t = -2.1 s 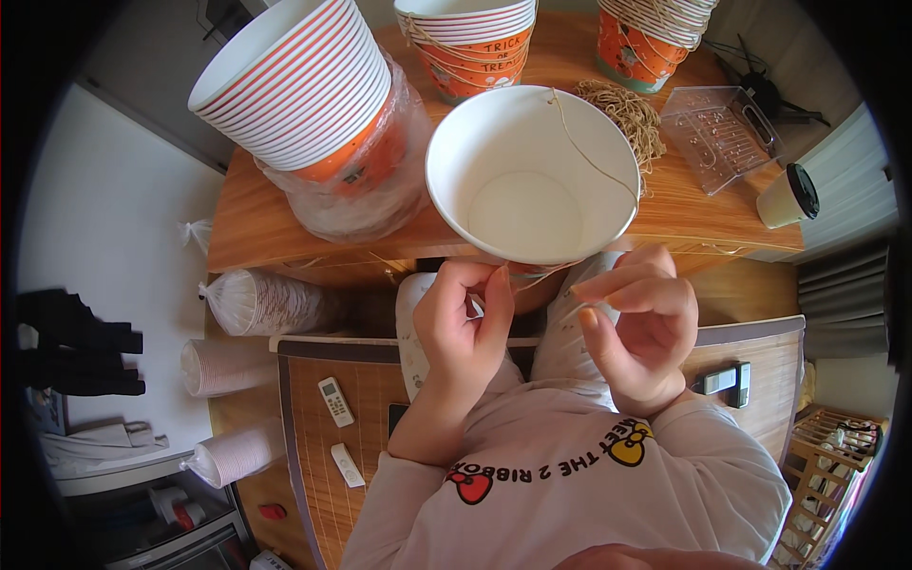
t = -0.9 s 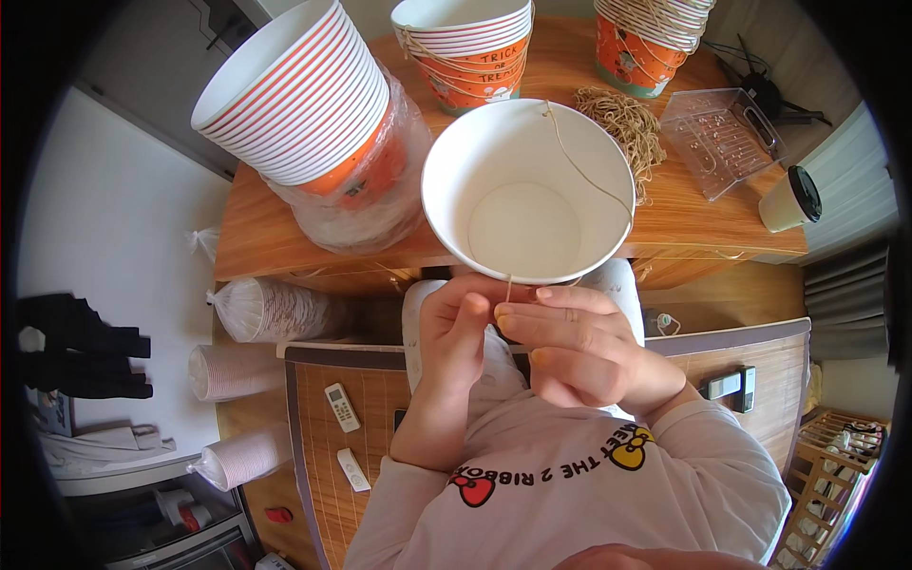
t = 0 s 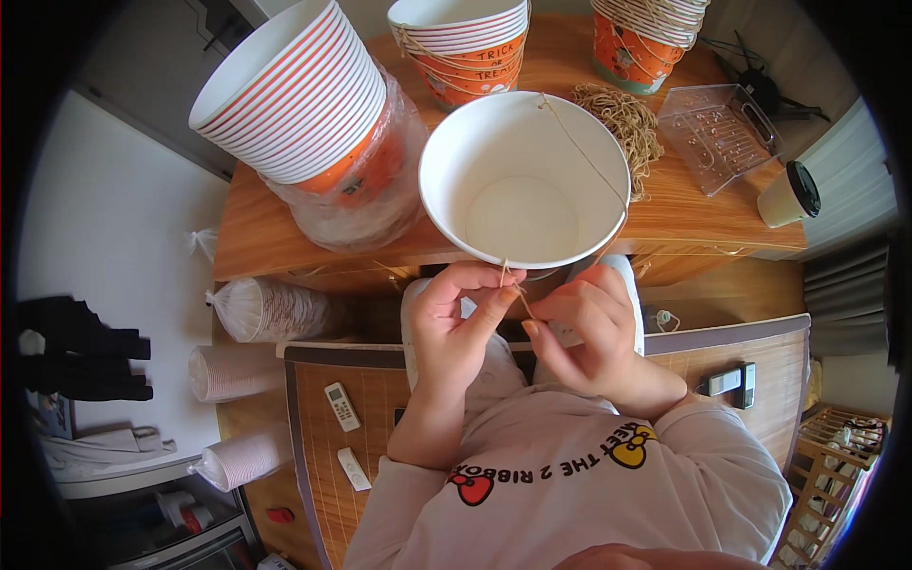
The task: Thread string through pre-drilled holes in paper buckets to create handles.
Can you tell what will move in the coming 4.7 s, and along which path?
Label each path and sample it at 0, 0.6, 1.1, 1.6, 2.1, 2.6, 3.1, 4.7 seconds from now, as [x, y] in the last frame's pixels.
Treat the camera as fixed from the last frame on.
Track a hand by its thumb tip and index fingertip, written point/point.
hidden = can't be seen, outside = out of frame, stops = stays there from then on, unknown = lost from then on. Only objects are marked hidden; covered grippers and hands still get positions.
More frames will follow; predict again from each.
left hand: [511, 289]/[504, 279] [510, 298]/[502, 284] [501, 293]/[499, 278] [505, 298]/[501, 283] [486, 287]/[483, 278] [498, 285]/[491, 281] [494, 284]/[483, 278] [497, 291]/[494, 276]
right hand: [532, 320]/[539, 309] [542, 313]/[553, 300] [536, 298]/[554, 283] [525, 306]/[543, 290] [515, 291]/[541, 294] [516, 297]/[525, 289] [514, 295]/[519, 283] [519, 288]/[562, 304]

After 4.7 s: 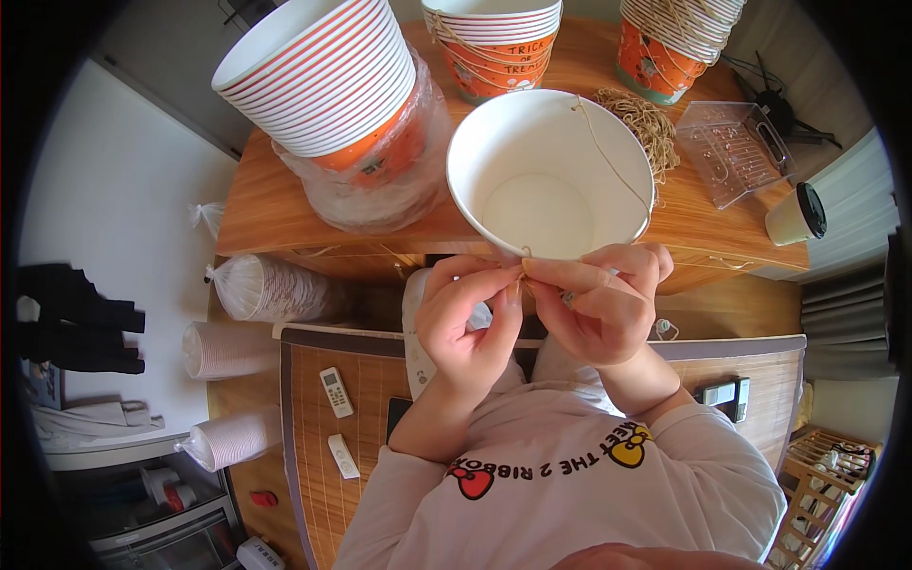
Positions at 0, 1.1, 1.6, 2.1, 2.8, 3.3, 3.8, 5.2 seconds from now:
piece of twine: [647, 209] [646, 198] [647, 197] [648, 198] [646, 195] [644, 188] [644, 184] [644, 181]
left hand: [513, 282]/[512, 267] [528, 278]/[526, 265] [533, 275]/[532, 266] [529, 273]/[534, 268] [527, 278]/[519, 260] [529, 275]/[533, 260] [531, 274]/[533, 263] [548, 283]/[550, 270]
right hand: [536, 280]/[581, 297] [550, 282]/[607, 281] [555, 275]/[596, 299] [555, 270]/[607, 289] [561, 273]/[608, 284] [548, 283]/[589, 271] [557, 276]/[593, 268] [557, 294]/[579, 274]

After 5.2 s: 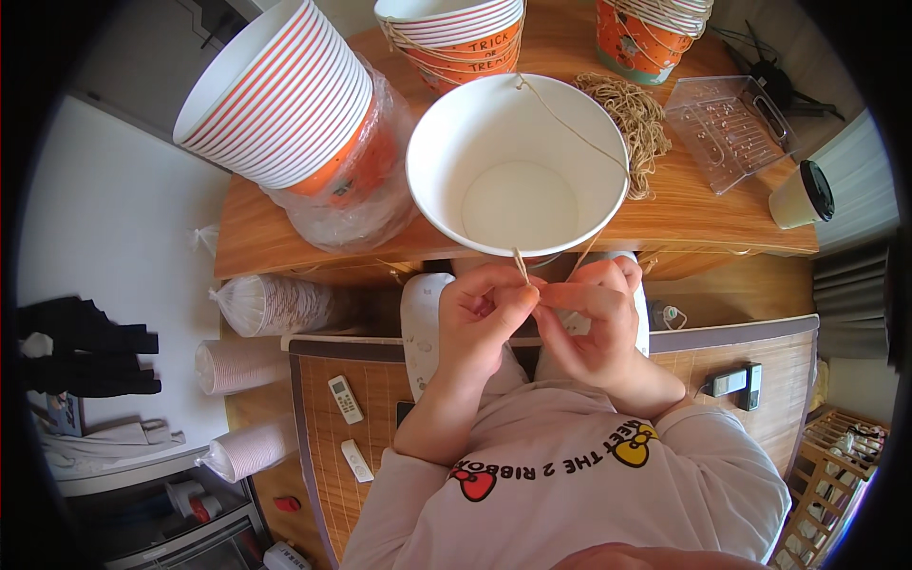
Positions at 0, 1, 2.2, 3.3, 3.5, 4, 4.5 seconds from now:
orange Halloween paper bucket: [517, 167] [567, 281] outside outside outside outside outside
piece of twine: [626, 177] [654, 207] outside outside outside outside hidden
left hand: [525, 296]/[528, 280] [507, 392]/[495, 387] [478, 389]/[490, 369] [492, 385]/[505, 369] [497, 383]/[511, 367] stops
right hand: [539, 304]/[555, 287] [686, 264]/[654, 182] outside outside [547, 7]/[546, 13] [522, 6]/[534, 6] [411, 2]/outside

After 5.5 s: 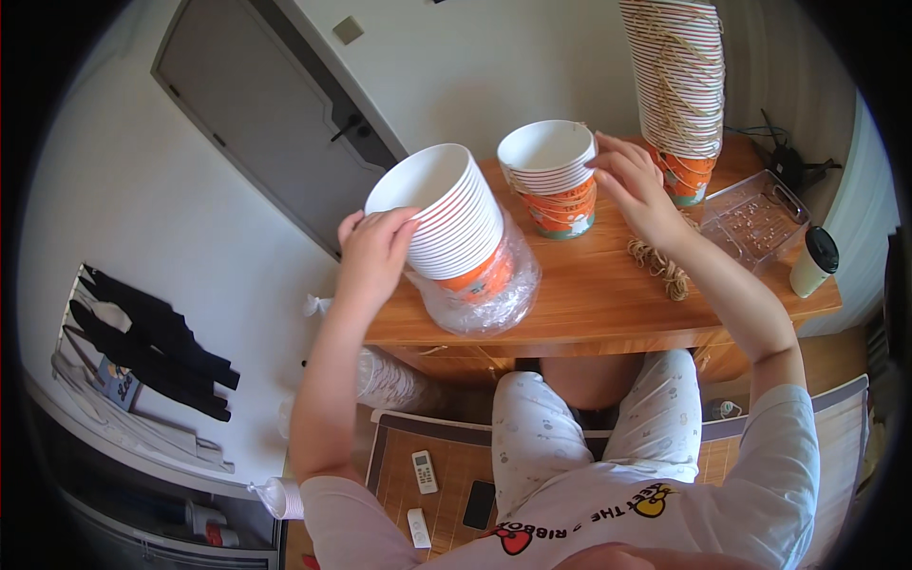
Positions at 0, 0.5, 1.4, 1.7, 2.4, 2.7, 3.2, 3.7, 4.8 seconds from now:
orange Halloween paper bucket: [418, 184] [403, 193] [414, 182] [418, 177] [451, 128] [582, 212] [590, 283] [586, 279] [593, 271]
piece of twine: hidden hidden hidden hidden hidden [690, 162] [671, 119] [684, 122] [728, 142]
left hand: [411, 224]/[413, 216] [402, 228]/[399, 229] [400, 223]/[398, 211] [395, 215]/[391, 206] [393, 204]/[380, 193] [504, 273]/[498, 258] [540, 321]/[544, 312] [535, 313]/[540, 304] [425, 522]/[589, 554]

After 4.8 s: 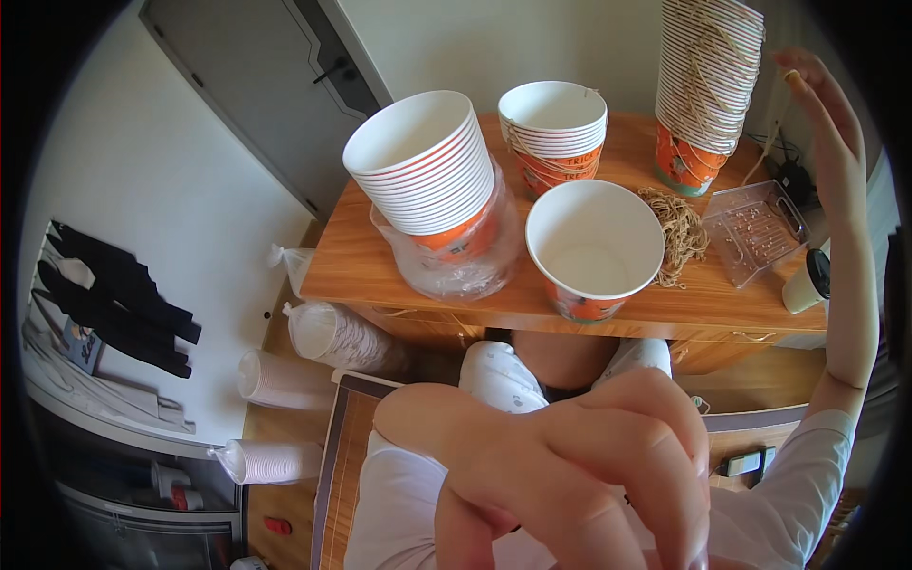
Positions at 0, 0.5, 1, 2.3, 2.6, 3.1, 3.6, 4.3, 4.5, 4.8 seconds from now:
piece of twine: [765, 147] [784, 164] [773, 218] [647, 338] [639, 339] [640, 336] [659, 327] [622, 332] stops
left hand: outside outside [719, 532]/outside [566, 355]/[580, 362] [564, 354]/[572, 366] [573, 356]/[581, 366] [591, 379]/[592, 381] [573, 329]/[571, 333] [577, 320]/[574, 326] [578, 316]/[570, 326]
right hand: [799, 83]/[779, 58] [811, 105]/[792, 80] [781, 198]/[772, 184] [576, 394]/[583, 387] [569, 396]/[579, 392] [604, 373]/[616, 342] [603, 377]/[625, 352] [618, 376]/[642, 354] [613, 376]/[638, 361] [612, 375]/[638, 363]

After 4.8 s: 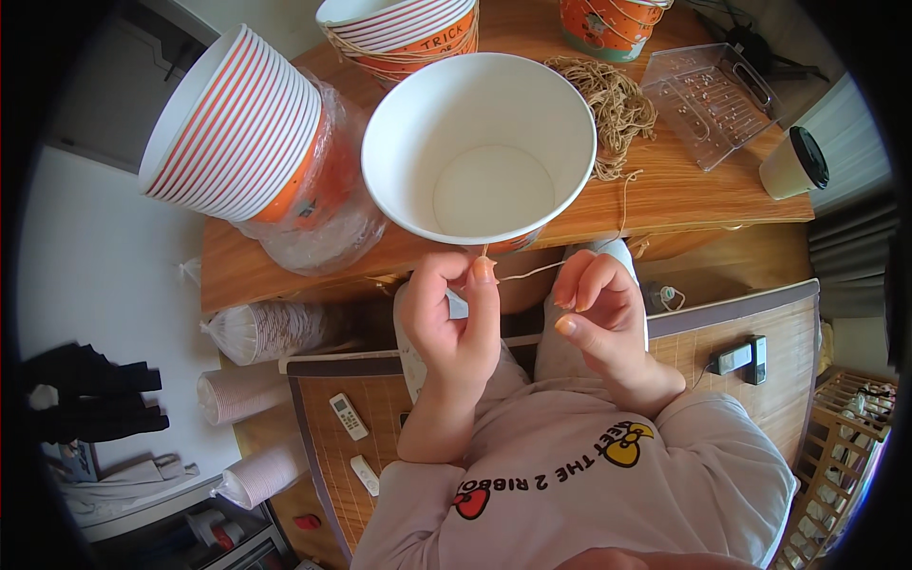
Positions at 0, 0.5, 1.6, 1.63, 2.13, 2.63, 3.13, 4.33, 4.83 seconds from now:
piece of twine: [551, 266] [555, 267] [509, 280] [508, 280] [524, 286] [529, 279] [530, 293] [523, 277] [511, 280]
left hand: [482, 260]/[475, 275] [483, 252]/[474, 267] [496, 242]/[481, 246] [498, 241]/[482, 246] [491, 273]/[491, 257] [494, 268]/[501, 250] [495, 279]/[496, 260] [511, 297]/[512, 274] [509, 299]/[510, 277]
right hand: [553, 328]/[586, 306] [557, 325]/[586, 310] [520, 251]/[491, 223] [521, 250]/[496, 225] [528, 248]/[522, 225] [525, 304]/[529, 297] [527, 317]/[540, 292] [528, 304]/[567, 289] [519, 314]/[553, 286]

